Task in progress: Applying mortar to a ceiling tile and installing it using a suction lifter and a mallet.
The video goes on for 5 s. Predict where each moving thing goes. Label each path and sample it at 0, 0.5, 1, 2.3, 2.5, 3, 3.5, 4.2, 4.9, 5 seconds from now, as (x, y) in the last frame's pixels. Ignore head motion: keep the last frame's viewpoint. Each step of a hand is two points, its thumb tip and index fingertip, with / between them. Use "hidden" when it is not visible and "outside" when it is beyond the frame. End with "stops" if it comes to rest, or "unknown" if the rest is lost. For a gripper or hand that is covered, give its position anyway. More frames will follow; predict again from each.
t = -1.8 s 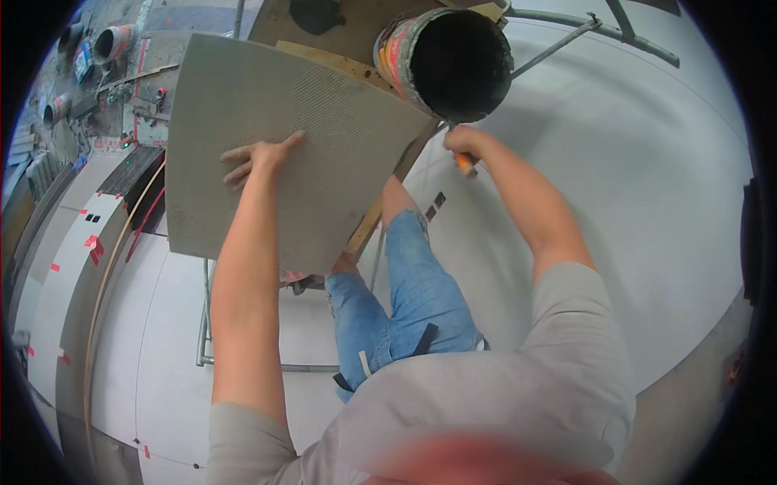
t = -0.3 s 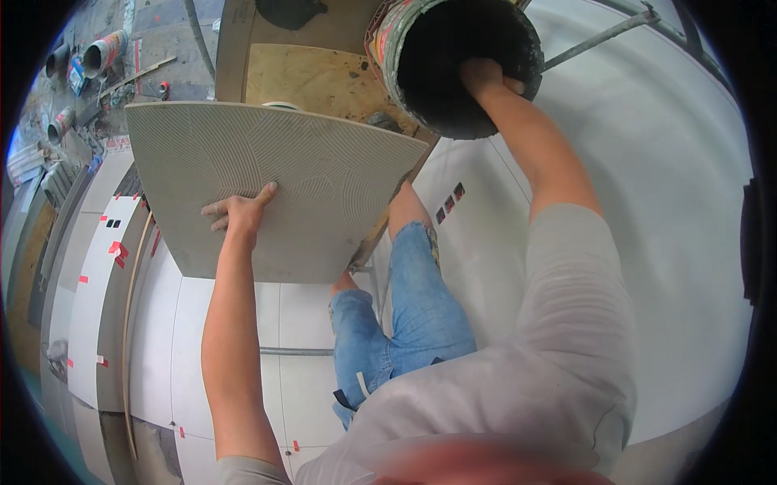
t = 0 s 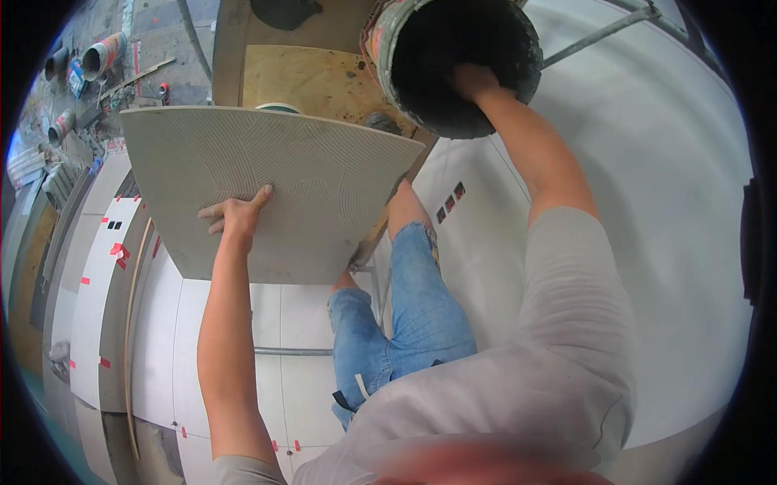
orange-handled trowel: (452, 75) (432, 57) (449, 57) (506, 126) (521, 113) (453, 102) (395, 50) (446, 48) (369, 151) (356, 143)
left hand: (269, 192)/(204, 217) (264, 193)/(201, 217) (268, 184)/(204, 214) (265, 154)/(216, 187) (260, 161)/(210, 200) (252, 178)/(203, 213) (235, 185)/(227, 203) (254, 178)/(206, 211) (282, 179)/(233, 180) (281, 187)/(235, 180)
right hand: (450, 78)/(458, 80) (425, 55)/(435, 55) (464, 70)/(478, 74) (516, 186)/(528, 176) (542, 125)/(541, 119) (425, 103)/(434, 110) (388, 34)/(382, 37) (442, 65)/(449, 60) (367, 213)/(375, 199) (357, 208)/(368, 194)

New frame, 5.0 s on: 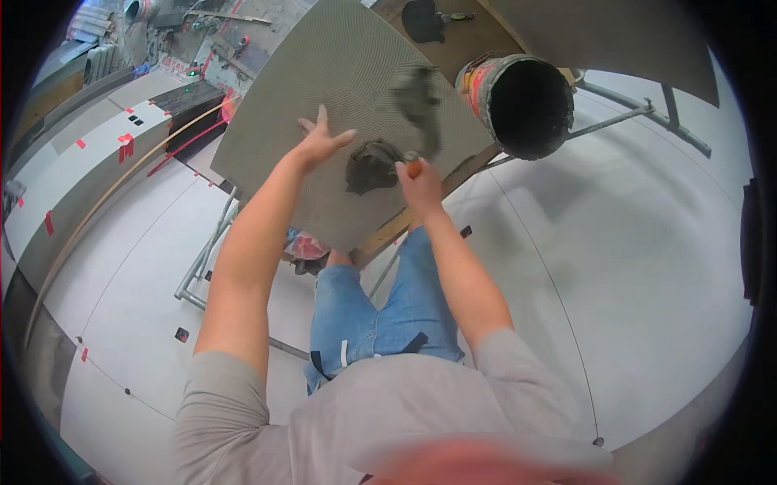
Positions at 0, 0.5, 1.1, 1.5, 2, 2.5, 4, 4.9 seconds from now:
orange-handled trowel: (425, 124) (506, 139) (519, 177) (551, 148) hidden hidden hidden (472, 109)
mortar bucket with a red and yellow label: (517, 104) (517, 104) (494, 97) (520, 98) (516, 114) (500, 104) (515, 126) (513, 118)
left hand: (342, 136)/(297, 118) (350, 196)/(351, 192) (432, 65)/(440, 81) (497, 38)/(493, 45) (538, 55)/(525, 62) (518, 58)/(498, 52) (534, 74)/(520, 81) (532, 66)/(519, 73)
right hand: (404, 172)/(412, 170) (483, 187)/(493, 187) (502, 227)/(511, 215) (538, 193)/(548, 171) (496, 80)/(491, 69) (478, 97)/(475, 92) (476, 109)/(473, 107) (467, 115)/(466, 113)

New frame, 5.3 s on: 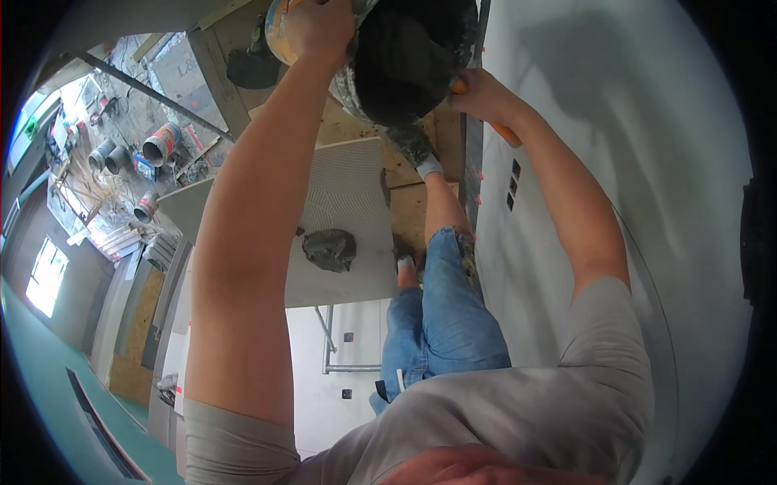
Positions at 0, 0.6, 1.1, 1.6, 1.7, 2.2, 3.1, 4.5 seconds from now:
orange-handled trowel: (444, 80) (361, 257) (354, 271) hidden hidden hidden (444, 95) (362, 44)
mortar bucket with a red and yellow label: (386, 51) (394, 65) (389, 70) (381, 58) (372, 61) (374, 64) (386, 75) (358, 64)
left hand: outside/(335, 16) outside outside/(317, 8) outside/(323, 12) outside/(302, 18) (300, 3)/(303, 13) outside/(314, 8) outside/(308, 3)
right hand: (454, 98)/(454, 85) (405, 286)/(405, 273) (389, 295)/(398, 280) (435, 38)/(435, 35) (389, 44)/(385, 39) (352, 74)/(344, 80) (437, 114)/(437, 95) (376, 60)/(373, 51)

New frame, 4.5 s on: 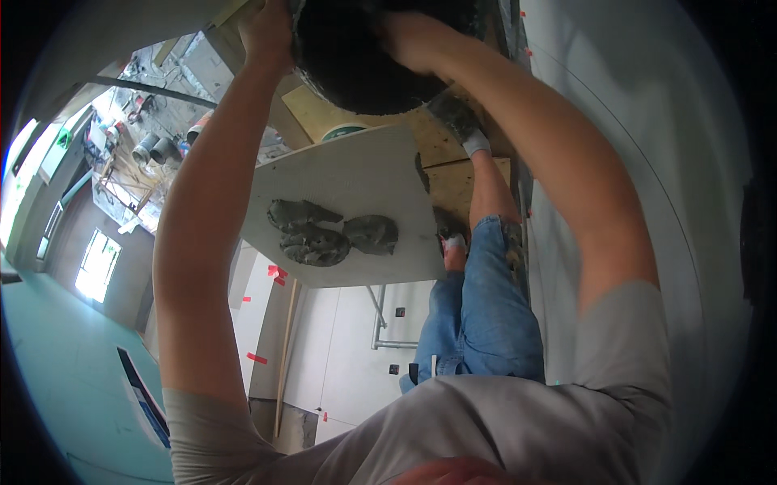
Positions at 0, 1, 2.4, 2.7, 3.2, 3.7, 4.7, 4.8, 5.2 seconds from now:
orange-handled trowel: (376, 27) hidden hidden (429, 38) (428, 42) (371, 198) (368, 222) (367, 217) (425, 213)
mortar bucket with a red and yellow label: (376, 48) (398, 62) (410, 50) (411, 41) (296, 27) stops
left hand: outside outside/(318, 13) outside outside (256, 157)/(263, 148) (434, 295)/(438, 296) (374, 255)/(350, 245) (365, 240)/(329, 230) (369, 229)/(321, 228)
right hand: (394, 42)/(391, 33) (403, 39)/(401, 37) (390, 56)/(403, 54) (419, 46)/(434, 43) (474, 95)/(496, 83) (404, 229)/(421, 209) (400, 244)/(409, 222) (389, 232)/(391, 210) (452, 232)/(465, 227)

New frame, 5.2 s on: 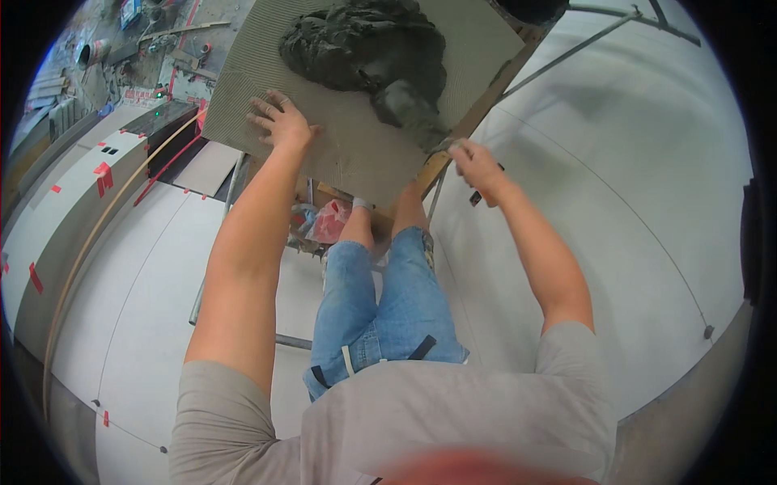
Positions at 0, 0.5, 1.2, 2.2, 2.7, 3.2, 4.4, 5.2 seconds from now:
orange-handled trowel: (427, 127) (471, 79) (410, 169) (398, 189) (422, 204) (443, 152) (434, 140) (357, 185)
left hand: (319, 127)/(270, 91) (310, 129)/(259, 101) (302, 134)/(257, 97) (300, 132)/(254, 98) unknown
right hand: (451, 153)/(455, 159) (481, 122)/(486, 104) (434, 199)/(434, 178) (420, 213)/(425, 208) (441, 220)/(451, 214) (454, 178)/(464, 179) (463, 167)/(469, 167) (372, 212)/(383, 202)

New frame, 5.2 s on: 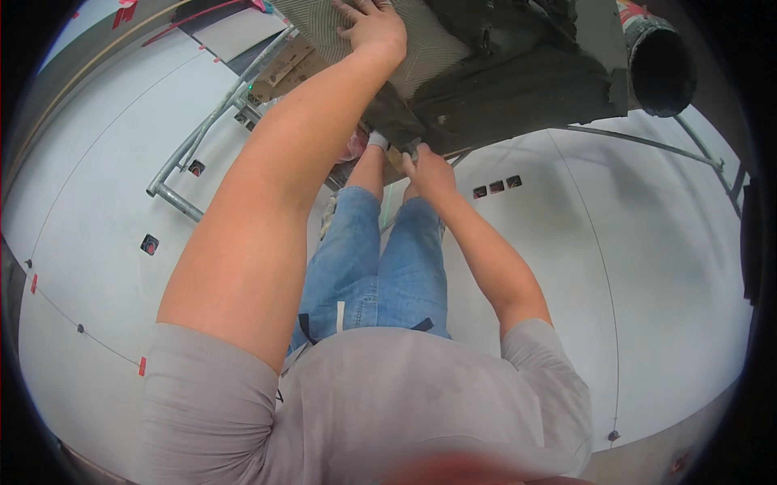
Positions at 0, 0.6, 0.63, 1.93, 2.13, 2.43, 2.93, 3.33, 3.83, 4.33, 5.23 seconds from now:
orange-handled trowel: (398, 129) (491, 107) (507, 97) (508, 17) (531, 57) (531, 34) outside (591, 24) (601, 63) (552, 66) (345, 108)
left hand: (380, 30)/outside (393, 42)/outside (392, 46)/outside (365, 59)/(327, 20) (357, 54)/(325, 19) (347, 51)/(320, 20) (361, 60)/(325, 21) (351, 60)/(320, 23) (352, 60)/(320, 22) (362, 57)/(327, 17) (353, 200)/(349, 187)
right hand: (399, 163)/(414, 158) (495, 136)/(510, 140) (506, 129)/(520, 135) (526, 47)/(537, 58) (520, 88)/(522, 101) (540, 67)/(555, 75) outside (595, 54)/(598, 64) (609, 92)/(611, 100) (556, 89)/(556, 106) (363, 135)/(374, 142)

